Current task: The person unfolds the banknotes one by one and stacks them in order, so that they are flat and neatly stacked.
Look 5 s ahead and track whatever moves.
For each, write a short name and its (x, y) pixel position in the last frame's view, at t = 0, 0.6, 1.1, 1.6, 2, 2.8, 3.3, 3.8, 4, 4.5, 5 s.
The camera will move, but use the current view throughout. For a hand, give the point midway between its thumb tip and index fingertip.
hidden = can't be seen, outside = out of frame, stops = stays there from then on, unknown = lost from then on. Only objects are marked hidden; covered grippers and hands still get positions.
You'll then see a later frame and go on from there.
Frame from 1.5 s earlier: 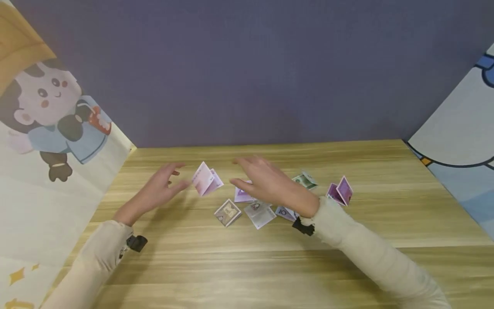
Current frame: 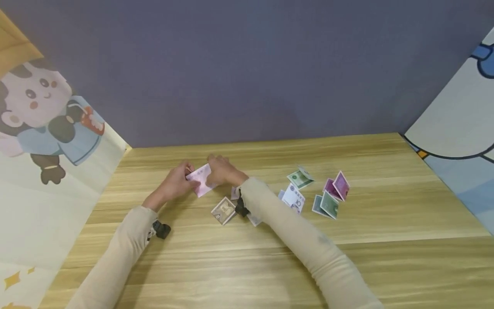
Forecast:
pink 100 banknote: (201, 180) (210, 170) (246, 189) (280, 218) (285, 237) (278, 215) (284, 221) (285, 227) (284, 236) (281, 250) (281, 250)
left hand: (197, 180) (202, 169) (232, 185) (266, 207) (284, 220) (254, 201) (247, 218) (251, 220) (255, 231) (255, 244) (255, 244)
right hand: (209, 173) (215, 164) (250, 183) (285, 210) (286, 220) (300, 208) (311, 211) (319, 224) (315, 232) (310, 246) (304, 239)

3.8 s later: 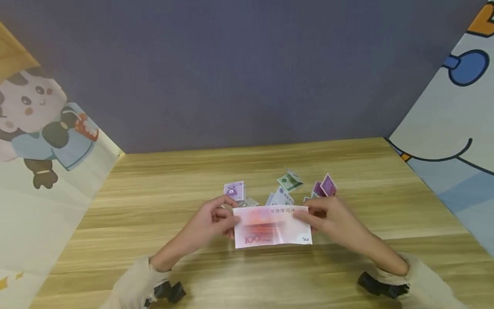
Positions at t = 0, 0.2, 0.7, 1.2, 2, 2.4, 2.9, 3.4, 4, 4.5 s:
pink 100 banknote: (272, 226) (272, 234) (269, 248) (269, 249) (268, 250) (268, 249) (268, 248) (267, 252) stops
left hand: (241, 219) (245, 230) (245, 244) (245, 244) (247, 251) (247, 253) (247, 250) (247, 248) (249, 239) (263, 239)
right hand: (305, 222) (302, 230) (298, 244) (292, 238) (294, 243) (294, 244) (295, 244) (296, 236) (291, 218) (301, 192)

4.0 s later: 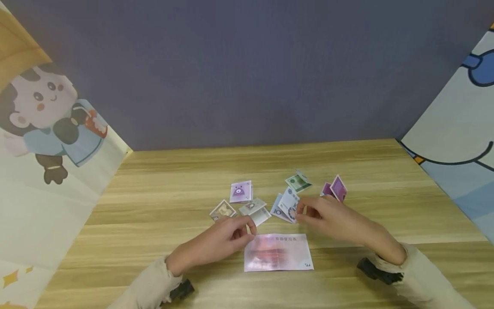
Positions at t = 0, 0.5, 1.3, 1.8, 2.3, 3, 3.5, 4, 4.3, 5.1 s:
blue 10 banknote: (286, 205) (286, 205) (289, 207) (289, 203) (280, 203) (264, 226) (267, 237) (268, 234) (268, 229) (279, 235)
left hand: (257, 240) (271, 241) (278, 210) (276, 201) (274, 200) (258, 223) (263, 231) (263, 218) (255, 217) (249, 234)
right hand: (301, 220) (311, 194) (294, 206) (295, 202) (286, 203) (279, 206) (268, 217) (272, 217) (285, 221) (310, 231)

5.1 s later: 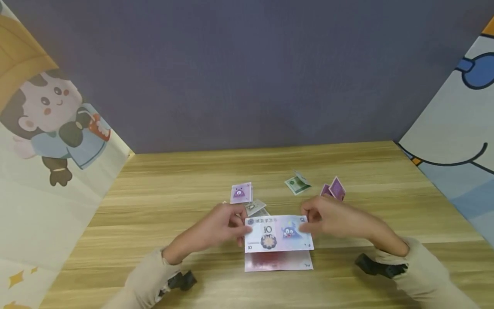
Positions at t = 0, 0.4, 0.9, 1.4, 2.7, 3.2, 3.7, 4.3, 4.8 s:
blue 10 banknote: (279, 233) (280, 246) (279, 252) (280, 254) (274, 254) (273, 242) stops
left hand: (250, 233) (254, 246) (255, 252) (254, 254) (267, 271) (263, 254) (261, 250) (261, 248) (242, 206)
right hand: (309, 230) (307, 241) (307, 248) (305, 248) (288, 262) (285, 251) (284, 245) (285, 244) (272, 209)

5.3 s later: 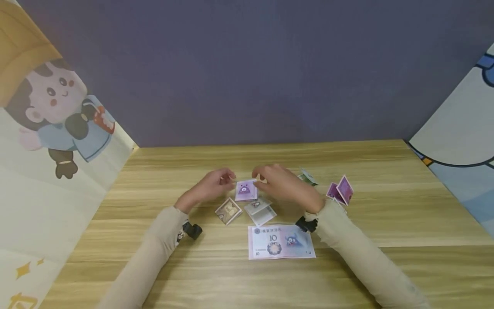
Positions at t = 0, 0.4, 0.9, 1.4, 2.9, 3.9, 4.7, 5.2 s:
light purple 5 banknote: (246, 191) (246, 192) (246, 192) (248, 190) (249, 172) (275, 198) (282, 231) (282, 240)
left hand: (237, 183) (242, 191) (243, 188) (245, 185) (250, 168) (257, 200) (261, 237) (258, 244)
right hand: (256, 182) (251, 192) (251, 193) (254, 188) (252, 164) (294, 183) (305, 224) (303, 235)

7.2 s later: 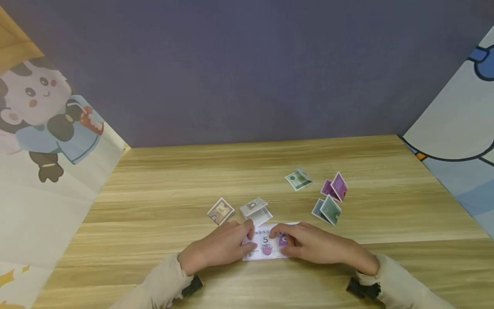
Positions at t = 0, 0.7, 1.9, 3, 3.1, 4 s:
light green 2 banknote: (298, 179) (298, 179) (298, 179) (285, 183) (281, 183) (267, 181)
left hand: (255, 246) (255, 246) (256, 213) (260, 194) (259, 190) (257, 178)
right hand: (278, 248) (279, 248) (302, 170) (298, 185) (294, 185) (276, 172)

